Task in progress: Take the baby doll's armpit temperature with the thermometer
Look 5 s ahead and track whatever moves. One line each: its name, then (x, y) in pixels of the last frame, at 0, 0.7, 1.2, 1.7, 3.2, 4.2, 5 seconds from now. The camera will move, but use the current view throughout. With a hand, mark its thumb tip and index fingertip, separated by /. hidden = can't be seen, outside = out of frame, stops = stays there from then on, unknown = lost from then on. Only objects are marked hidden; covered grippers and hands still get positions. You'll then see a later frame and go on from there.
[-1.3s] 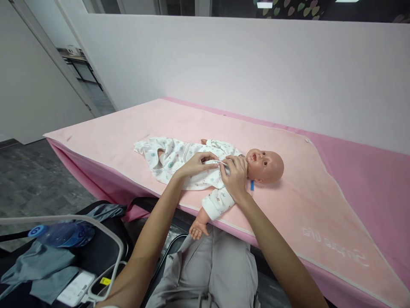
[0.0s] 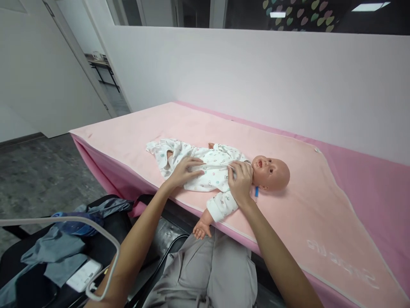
glass thermometer with blue end: (257, 198) (257, 198) (257, 198) (257, 198) (281, 185) hidden hidden
left hand: (205, 172)/(205, 166) (207, 170)/(208, 168) (209, 171)/(209, 164) (207, 170)/(208, 169) (234, 149)/(228, 156) (227, 139)/(228, 141) (233, 151)/(226, 155)
right hand: (231, 168)/(228, 167) (230, 168)/(229, 168) (230, 168)/(229, 168) (230, 168)/(228, 169) (291, 191)/(302, 183) (240, 167)/(234, 169) unknown

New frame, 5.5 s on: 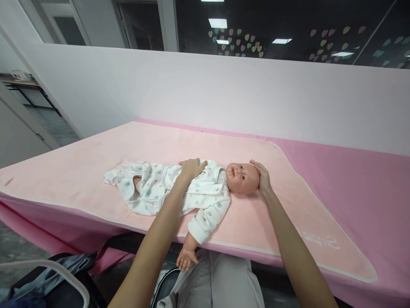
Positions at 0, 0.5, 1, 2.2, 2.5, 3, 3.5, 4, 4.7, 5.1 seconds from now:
left hand: (206, 161)/(199, 166) (206, 161)/(200, 167) (206, 161)/(200, 166) (206, 160)/(200, 168) (205, 160)/(200, 167) (205, 161)/(200, 167) (206, 160)/(200, 166) (208, 159)/(206, 155) stops
right hand: (254, 163)/(251, 161) (254, 163)/(250, 161) (253, 164)/(249, 164) (254, 163)/(250, 160) (254, 163)/(249, 162) (254, 164)/(248, 164) (255, 163)/(251, 160) (254, 163)/(249, 164) (220, 166)/(218, 166) (210, 161)/(208, 159)

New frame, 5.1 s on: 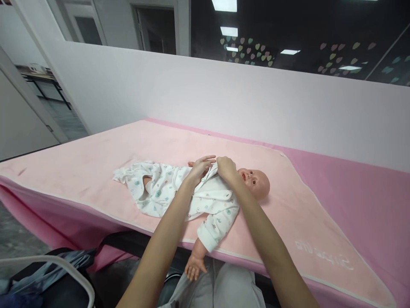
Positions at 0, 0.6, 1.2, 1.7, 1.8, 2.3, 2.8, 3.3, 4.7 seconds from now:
glass thermometer with blue end: hidden (237, 156) (227, 155) (252, 176) (252, 192) (249, 215) hidden hidden hidden
left hand: (212, 168)/(215, 158) (223, 171)/(228, 167) (213, 160)/(216, 156) (228, 178)/(230, 175) (228, 178)/(230, 177) (227, 184)/(229, 179) (222, 179)/(227, 176) (224, 181)/(227, 176) (224, 184)/(229, 178)
right hand: (220, 167)/(217, 165) (249, 150)/(249, 140) (240, 154)/(237, 144) (262, 166)/(261, 158) (264, 182)/(263, 176) (251, 220)/(245, 215) (225, 185)/(219, 182) (225, 187)/(219, 186) (230, 185)/(225, 179)

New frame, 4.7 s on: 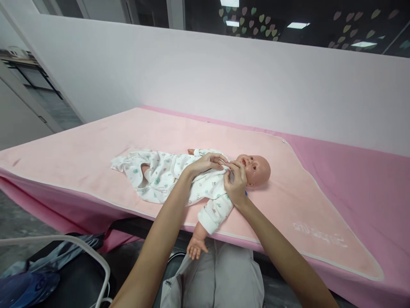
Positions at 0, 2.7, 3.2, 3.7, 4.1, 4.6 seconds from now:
left hand: (223, 170)/(229, 164) (219, 159)/(222, 153) (218, 164)/(219, 161) (205, 165)/(205, 171) (201, 167)/(204, 171) (203, 171)/(202, 177)

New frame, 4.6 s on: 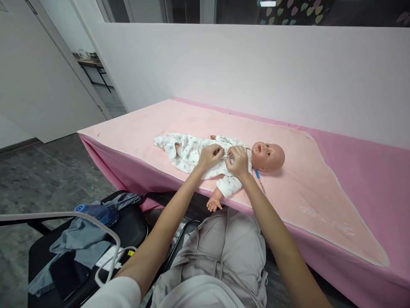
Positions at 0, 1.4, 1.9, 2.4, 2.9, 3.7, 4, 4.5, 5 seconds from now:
left hand: (222, 150)/(221, 156) (222, 157)/(224, 155) (222, 157)/(224, 155) (219, 153)/(223, 149) (210, 161)/(213, 156) (210, 158)/(210, 158) (210, 152)/(205, 157) (209, 157)/(212, 157) (210, 159)/(212, 156)
right hand: (229, 157)/(228, 157) (229, 155)/(228, 156) (229, 154)/(228, 155) (226, 156)/(225, 149) (214, 159)/(213, 155) (216, 156)/(216, 158) (217, 155)/(217, 157) (218, 155)/(216, 155) (247, 166)/(249, 155)

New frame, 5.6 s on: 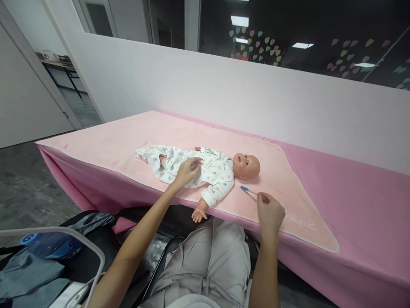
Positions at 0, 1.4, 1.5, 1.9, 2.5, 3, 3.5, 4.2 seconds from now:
glass thermometer with blue end: (252, 192) (234, 172) (232, 173) (249, 186) (244, 186) (240, 185) stops
left hand: (199, 166)/(203, 160) (208, 157)/(211, 156) (208, 157)/(211, 156) (208, 157)/(211, 156) (222, 153)/(222, 156) (223, 161)/(224, 164) stops
right hand: (262, 195)/(259, 195) (223, 163)/(220, 174) (228, 164)/(223, 174) (244, 185)/(246, 187) (238, 179)/(228, 173) (225, 164)/(221, 155) stops

